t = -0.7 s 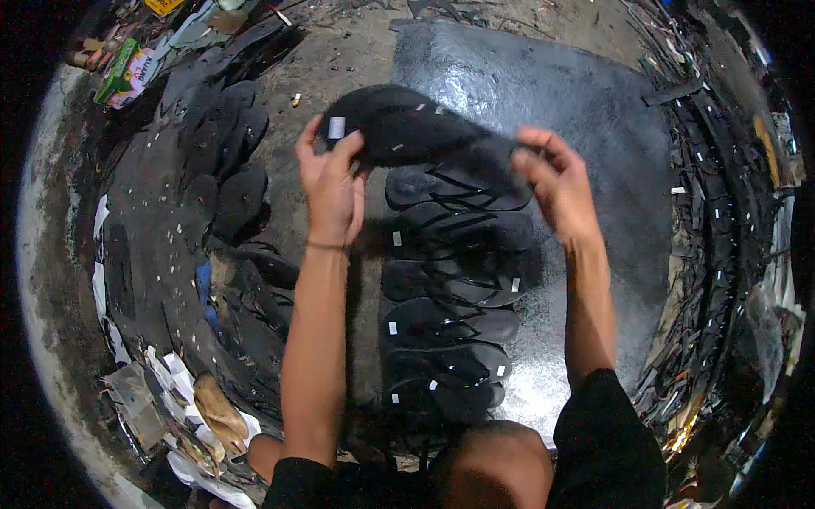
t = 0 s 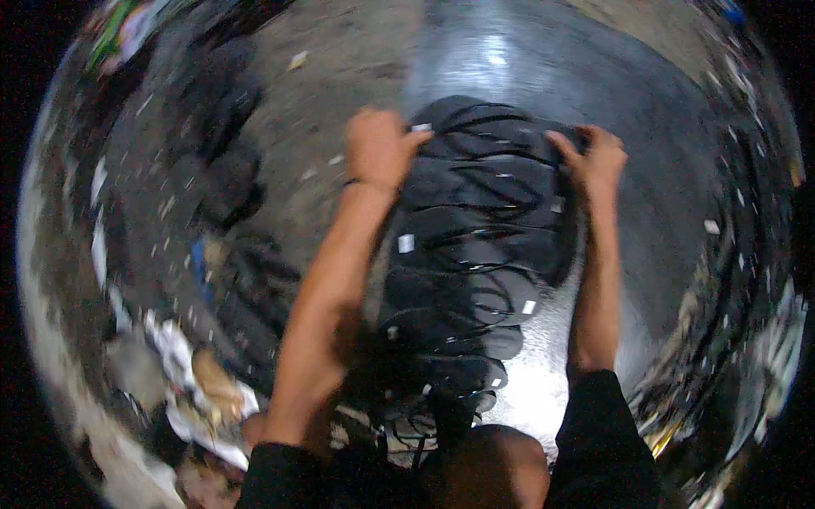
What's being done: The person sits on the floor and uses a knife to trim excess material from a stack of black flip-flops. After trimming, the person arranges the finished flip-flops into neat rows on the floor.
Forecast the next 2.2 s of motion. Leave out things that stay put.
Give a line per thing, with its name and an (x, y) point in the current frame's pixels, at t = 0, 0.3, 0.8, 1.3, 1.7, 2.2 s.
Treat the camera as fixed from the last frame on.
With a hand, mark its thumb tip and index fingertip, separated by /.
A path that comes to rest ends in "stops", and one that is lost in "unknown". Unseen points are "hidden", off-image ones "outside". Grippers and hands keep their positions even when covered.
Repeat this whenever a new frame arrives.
black flip-flop with white sticker: hidden hidden (362, 237) hidden (505, 86) (501, 104)
left hand: (428, 135)/(401, 123) (337, 259)/(305, 240) (274, 286)/(236, 252) unknown
right hand: (550, 137)/(583, 127) (381, 224)/(389, 194) (436, 248)/(430, 223) unknown

